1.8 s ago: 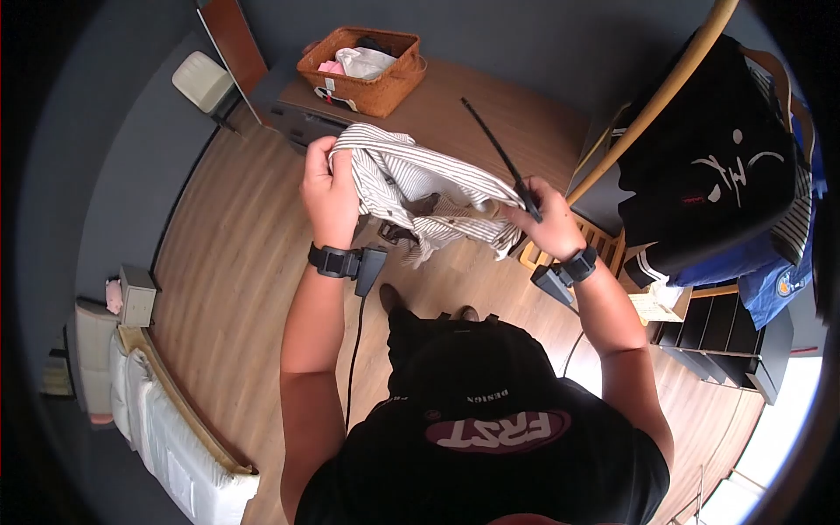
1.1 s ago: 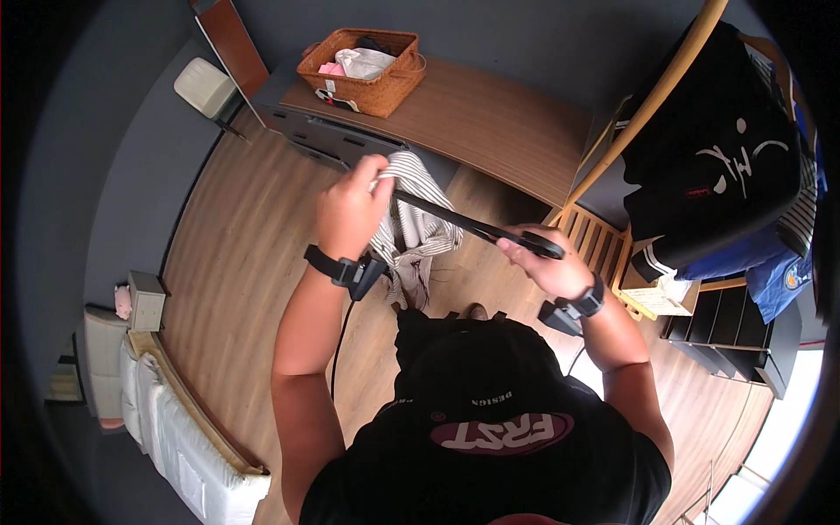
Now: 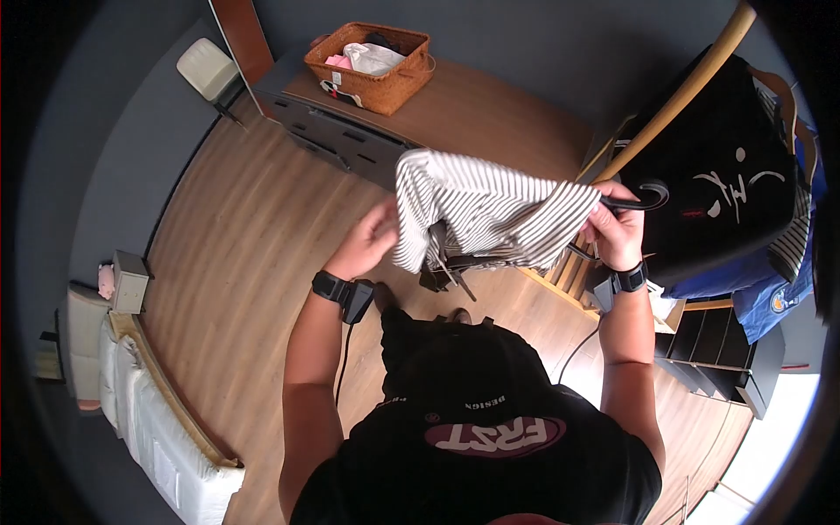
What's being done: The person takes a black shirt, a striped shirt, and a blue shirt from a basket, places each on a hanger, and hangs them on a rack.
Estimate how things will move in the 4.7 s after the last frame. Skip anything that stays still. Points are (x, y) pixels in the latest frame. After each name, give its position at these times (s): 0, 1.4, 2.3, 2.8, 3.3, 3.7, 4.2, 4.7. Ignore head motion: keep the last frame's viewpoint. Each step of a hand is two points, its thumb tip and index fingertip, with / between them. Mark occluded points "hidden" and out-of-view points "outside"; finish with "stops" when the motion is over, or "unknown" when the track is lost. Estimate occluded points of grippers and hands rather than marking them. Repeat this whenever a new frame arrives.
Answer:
white pinstriped collared shirt: (479, 213) (431, 235) (431, 222) (464, 211) (459, 192) (459, 200) (488, 154) (499, 124)
black plastic hanger: (619, 202) (473, 191) (397, 187) (425, 161) (458, 170) (481, 146) (580, 63) (595, 6)
left hand: (395, 221)/(394, 201) (392, 207)/(382, 194) (344, 230)/(337, 221) (386, 218)/(382, 207) (411, 241)/(405, 227) (490, 290)/(485, 246) (430, 290)/(428, 285) (434, 272)/(429, 265)
right hand: (587, 204)/(583, 197) (565, 180)/(548, 173) (528, 192)/(523, 178) (488, 258)/(481, 237) (489, 223)/(489, 191) (476, 178)/(469, 171) (579, 86)/(560, 81) (605, 36)/(585, 23)

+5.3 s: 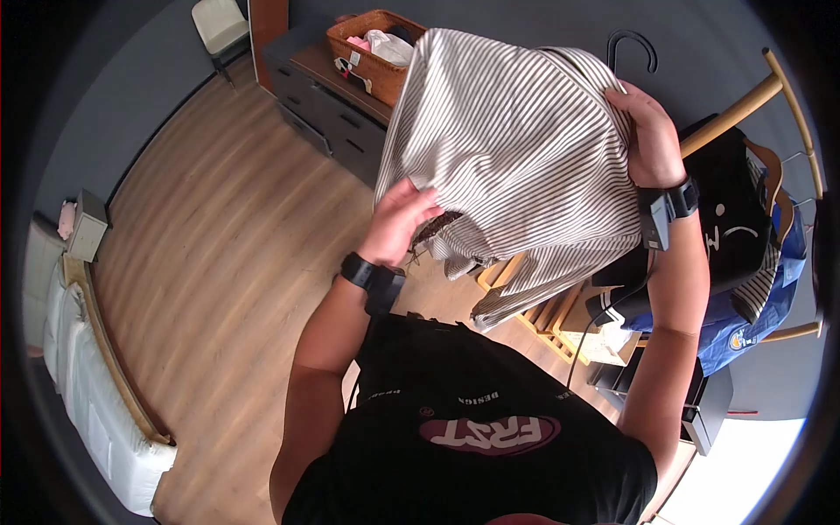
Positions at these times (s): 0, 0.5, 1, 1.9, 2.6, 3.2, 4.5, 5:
white pinstriped collared shirt: (518, 157) (522, 165) (480, 175) (436, 188) (455, 185) (440, 167) stops
black plastic hanger: (614, 68) (629, 82) (509, 72) (469, 115) (508, 109) (529, 98) (548, 118) (547, 127)
left hand: (433, 194)/(436, 181) (401, 175)/(397, 172) (479, 207)/(468, 180) (362, 153)/(361, 134) (420, 233)/(408, 215) (439, 233)/(434, 226) (427, 239)/(416, 226) (409, 230)/(376, 205)
right hand: (614, 93)/(595, 82) (622, 107)/(601, 88) (521, 131)/(508, 78) (510, 166)/(526, 138) (543, 179)/(548, 186) (550, 175)/(538, 181) (561, 200)/(545, 203) (555, 213)/(540, 214)

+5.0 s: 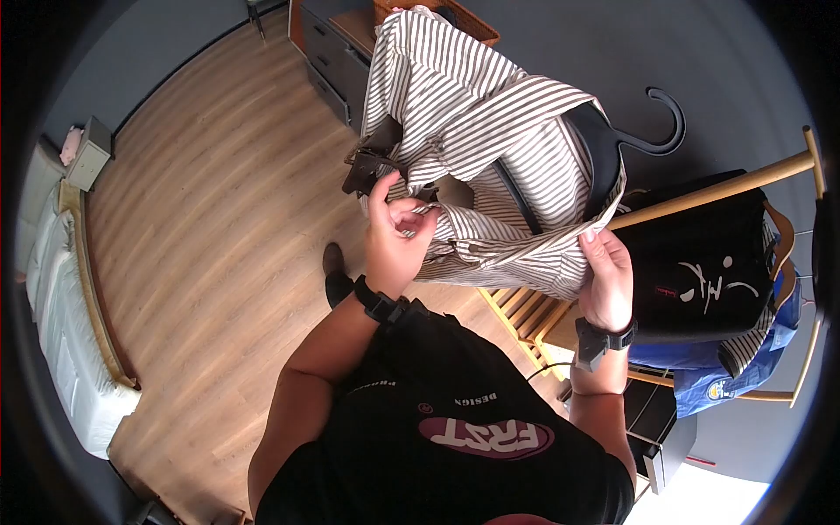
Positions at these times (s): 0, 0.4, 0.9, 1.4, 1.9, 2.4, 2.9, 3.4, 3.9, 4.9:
white pinstriped collared shirt: (479, 157) (477, 164) (472, 168) (468, 212) (451, 207) (450, 215) (460, 201) (461, 210) (448, 223) (478, 212)
black plastic hanger: (600, 144) (596, 144) (585, 139) (519, 144) (464, 175) (485, 171) (485, 172) (467, 181) (453, 196) (505, 174)
left hand: (432, 214)/(403, 182) (429, 211)/(413, 185) (422, 205)/(414, 196) (436, 241)/(433, 249) (467, 256)/(456, 259) (433, 225)/(429, 227) (466, 252)/(463, 241) (474, 260)/(474, 252) (468, 276)/(463, 273) (450, 252)/(450, 239)
right hand: (589, 232)/(573, 229) (587, 236)/(570, 233) (580, 233)/(563, 229) (550, 243)/(568, 197) (476, 287)/(485, 253) (501, 256)/(497, 256) (489, 257)/(486, 253) (492, 263)/(485, 258) (480, 278)/(474, 276) (528, 244)/(540, 239)

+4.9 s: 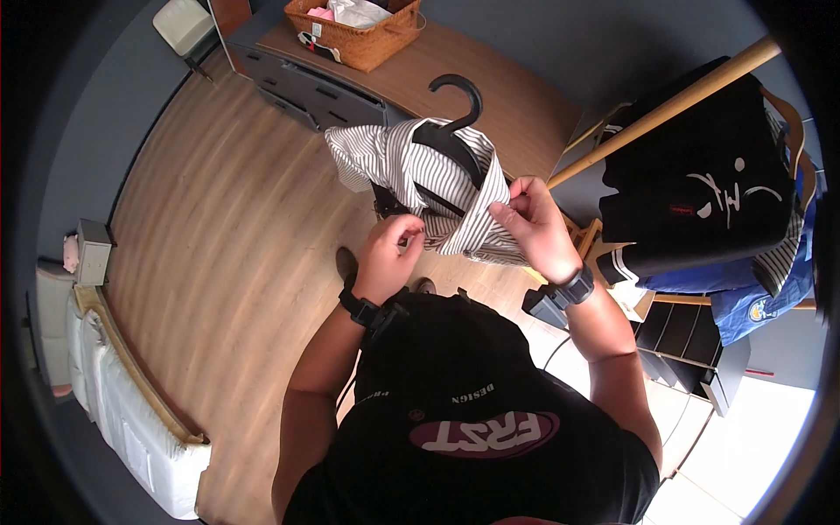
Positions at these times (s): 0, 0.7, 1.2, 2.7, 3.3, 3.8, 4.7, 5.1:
white pinstriped collared shirt: (433, 190) (438, 205) (424, 194) (383, 164) (362, 159) (379, 169) (393, 166) (383, 160)
black plastic hanger: (449, 140) (455, 148) (460, 130) (428, 103) (398, 129) (410, 139) (416, 130) (405, 127)
left hand: (421, 238)/(417, 225) (421, 209)/(412, 208) (384, 213)/(373, 203) (359, 220)/(373, 191) (390, 215)/(380, 207) (397, 219)/(394, 211) (395, 206)/(396, 196) (395, 206)/(395, 194)
right hand: (494, 209)/(508, 198) (508, 244)/(507, 204) (507, 234)/(510, 196) (463, 225)/(447, 231) (404, 240)/(415, 204) (424, 225)/(426, 215) (415, 211)/(419, 204) (409, 208)/(412, 202)

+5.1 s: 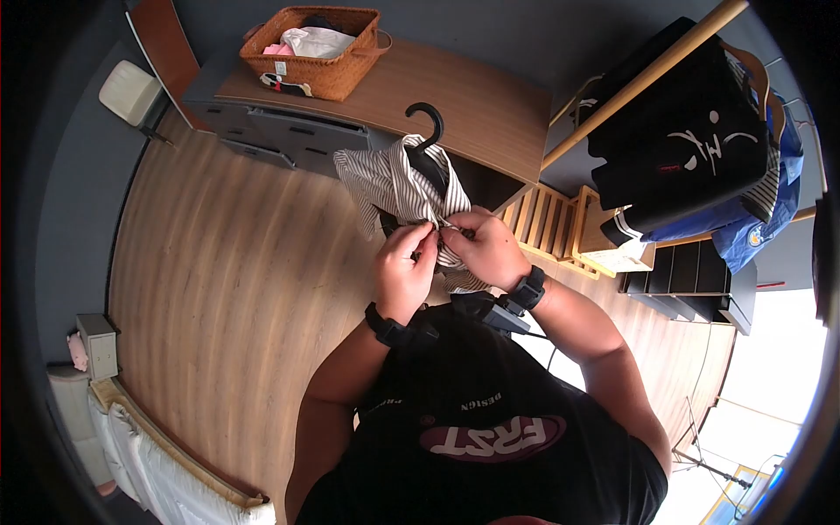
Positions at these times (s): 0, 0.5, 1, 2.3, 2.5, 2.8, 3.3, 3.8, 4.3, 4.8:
white pinstriped collared shirt: (409, 194) (403, 200) (438, 218) (669, 325) (712, 351) (768, 322) (793, 235) (788, 221) (790, 240) (790, 240)
black plastic hanger: (423, 157) (406, 164) (449, 167) (707, 337) (752, 354) (804, 322) hidden hidden hidden hidden
left hand: (433, 237)/(430, 225) (438, 243)/(436, 230) (397, 241)/(387, 225) (453, 257)/(450, 247) (432, 289)/(424, 285) (448, 275)/(440, 274) (438, 305)/(432, 297) (432, 335)/(424, 325) (426, 329)/(424, 327) (374, 327)/(374, 332)
right hand: (448, 236)/(447, 227) (451, 245)/(449, 237) (490, 245)/(492, 231) (697, 384)/(696, 390) (732, 399)/(727, 408) (783, 364)/(776, 374) unknown

